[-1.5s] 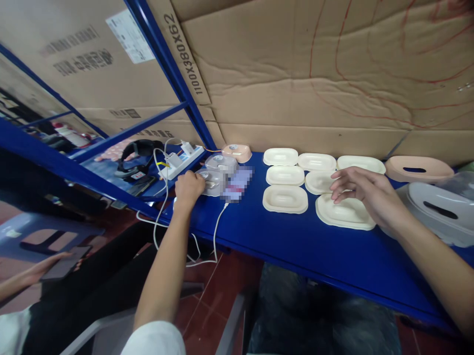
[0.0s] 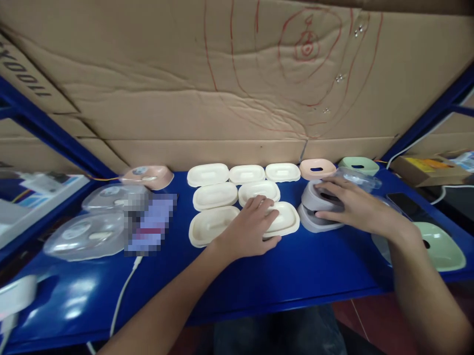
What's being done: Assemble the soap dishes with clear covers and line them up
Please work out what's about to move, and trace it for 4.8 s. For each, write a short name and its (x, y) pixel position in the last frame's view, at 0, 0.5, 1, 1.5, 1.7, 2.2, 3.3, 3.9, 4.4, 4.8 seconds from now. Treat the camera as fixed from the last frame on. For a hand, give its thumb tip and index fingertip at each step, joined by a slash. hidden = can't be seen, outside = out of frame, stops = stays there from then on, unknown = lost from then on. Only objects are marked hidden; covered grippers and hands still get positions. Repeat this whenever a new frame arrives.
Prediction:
cream soap dish tray: (277, 219) (281, 220) (277, 220) (276, 221) (277, 218) (278, 200) (249, 175) (267, 208) hidden hidden
pink slotted soap dish shell: (318, 169) (314, 169) (315, 160) (302, 160) (299, 169) (309, 162) (266, 215) (292, 186) (273, 198) (274, 204)
left hand: (279, 236)/(277, 219) (280, 237)/(278, 222) (279, 237)/(274, 222) (277, 237)/(273, 221) (278, 233)/(273, 220) (264, 207)/(277, 200) (248, 181)/(253, 170) (265, 211)/(273, 180) (271, 211)/(267, 176) (264, 211)/(261, 203)
right hand: (318, 212)/(314, 190) (309, 176)/(312, 171) (309, 171)/(315, 166) (287, 181)/(297, 168) (284, 188)/(293, 175) (295, 182)/(301, 169) (267, 237)/(255, 201) (288, 204)/(289, 170) (267, 214)/(265, 190) (275, 215)/(272, 179)

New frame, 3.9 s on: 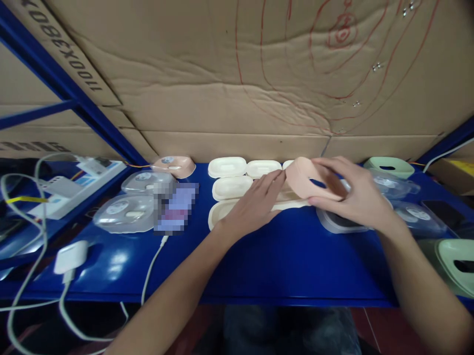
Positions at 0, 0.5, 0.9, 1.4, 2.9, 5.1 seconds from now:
pink slotted soap dish shell: (314, 181) (292, 193) (294, 199) (285, 203) (286, 199) (273, 191)
left hand: (282, 206)/(294, 175) (288, 206)/(288, 170) (282, 205)/(279, 197) (262, 206)/(272, 201) (277, 189)/(272, 180) (270, 186)/(266, 182)
right hand: (308, 200)/(312, 165) (285, 209)/(284, 185) (293, 210)/(292, 174) (298, 190)/(287, 204) (302, 193)/(301, 180) unknown

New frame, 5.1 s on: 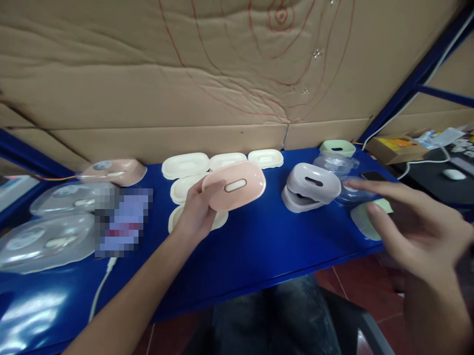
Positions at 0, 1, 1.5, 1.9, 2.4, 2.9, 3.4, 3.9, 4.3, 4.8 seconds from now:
pink slotted soap dish shell: (234, 186) (237, 191) (241, 193) (237, 189) (242, 191) (249, 198) (247, 195) (239, 197) stops
green slotted soap dish shell: (369, 218) (369, 218) (346, 219) (301, 204) (308, 197) stops
gray slotted soap dish shell: (314, 182) (314, 182) (314, 182) (295, 169) (282, 165) stops
gray slotted soap dish shell: (302, 200) (302, 200) (302, 200) (281, 184) (278, 179) (278, 179) hidden hidden hidden hidden
clear plastic cover with sticker: (353, 192) (353, 192) (353, 192) (353, 192) (344, 187) (344, 185) (272, 196) (240, 194) stops
left hand: (230, 182)/(228, 178) (226, 178)/(226, 176) (232, 182)/(233, 181) (226, 180)/(225, 179) (228, 178)/(236, 178) (235, 183)/(242, 181) (229, 180)/(238, 178) (220, 179)/(231, 180) (234, 185)/(232, 178) (229, 189)/(231, 174)

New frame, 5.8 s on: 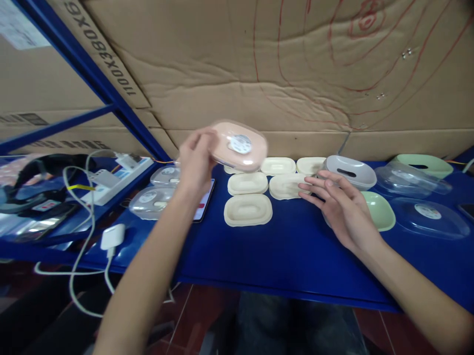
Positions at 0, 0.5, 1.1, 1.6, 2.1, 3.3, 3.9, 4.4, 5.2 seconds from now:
pink slotted soap dish shell: (237, 146) (204, 158) (223, 160) (230, 163) stops
gray slotted soap dish shell: (351, 173) (351, 173) (351, 173) (351, 173) (351, 173) (351, 173) (354, 172) (365, 157) (296, 200)
clear plastic cover with sticker: (238, 145) (205, 156) (223, 157) (230, 160) stops
cream soap dish tray: (236, 170) (236, 170) (236, 170) (236, 170) (274, 163) (263, 157) (285, 186) (281, 177) (296, 198)
left hand: (220, 131)/(216, 136) (193, 147)/(190, 148) (208, 149)/(206, 156) (216, 154)/(215, 157) (275, 180)/(274, 160) (279, 161)/(267, 162) (296, 186)/(284, 182) (285, 178)/(276, 171) (289, 161)/(302, 189)
right hand: (325, 180)/(319, 175) (318, 184)/(308, 184) (319, 186)/(308, 191) (317, 188)/(305, 193) (317, 187)/(305, 194) (331, 196)/(328, 183) (344, 179)/(356, 165) (350, 167)/(363, 147) (295, 222)/(285, 183)

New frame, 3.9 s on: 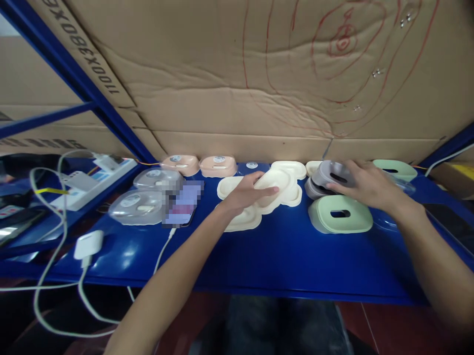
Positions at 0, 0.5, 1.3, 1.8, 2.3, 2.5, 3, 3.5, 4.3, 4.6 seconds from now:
gray slotted soap dish shell: (335, 177) (344, 164) (282, 204) (286, 200) (292, 180) (276, 170) (280, 181) (283, 184) (285, 191) (287, 193)
cream soap dish tray: (272, 189) (268, 181) (281, 201) (284, 197) (289, 180) (277, 169) (288, 180) (291, 184) hidden hidden
clear plastic cover with sticker: (388, 219) (388, 219) (388, 219) (388, 219) (388, 219) (388, 219) (388, 219) (403, 214) (288, 188) (288, 191)
left hand: (283, 189)/(272, 185) (273, 182)/(265, 174) (276, 166)/(289, 192) (288, 204)/(290, 191) (279, 183)/(279, 178) (268, 173)/(267, 172) (270, 174)/(271, 173) (270, 171)/(274, 172) (262, 166)/(278, 177) (263, 169)/(279, 180)
right hand: (327, 183)/(338, 170) (332, 172)/(343, 154) (282, 224)/(272, 186) (288, 207)/(291, 169) (314, 174)/(315, 162) (342, 191)/(340, 172) (399, 224)/(399, 199) (389, 229)/(394, 203) (286, 211)/(292, 168) (284, 210)/(291, 172)

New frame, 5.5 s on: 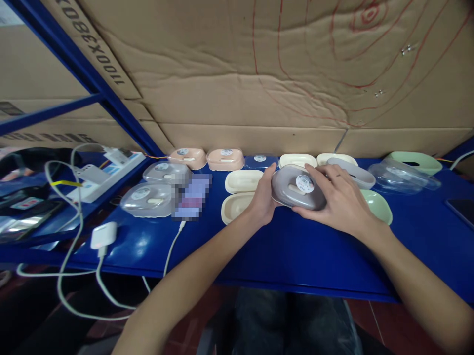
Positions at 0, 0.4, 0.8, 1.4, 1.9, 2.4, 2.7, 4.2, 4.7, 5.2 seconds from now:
gray slotted soap dish shell: (298, 188) (302, 183) (307, 177) (307, 178) (308, 178) (312, 173) (305, 172) (220, 132) (226, 148) (232, 149)
clear plastic cover with sticker: (301, 186) (303, 180) (309, 172) (307, 174) (306, 176) (312, 170) (303, 168) (218, 128) (225, 145) (233, 145)
left hand: (279, 158)/(291, 173) (298, 169)/(292, 170) (296, 165)/(293, 163) (296, 164)/(293, 165) (295, 163)/(293, 172) (294, 159)/(290, 163) (285, 156)/(284, 164) (196, 122)/(202, 125) (207, 134)/(210, 141) (240, 148)/(233, 134)
right hand: (294, 206)/(301, 165) (301, 198)/(311, 157) (322, 172)/(318, 164) (318, 180)/(317, 170) (319, 182)/(319, 171) (326, 174)/(324, 167) (336, 166)/(331, 161) (361, 245)/(353, 239) (358, 248)/(353, 249) (358, 249)/(353, 249)

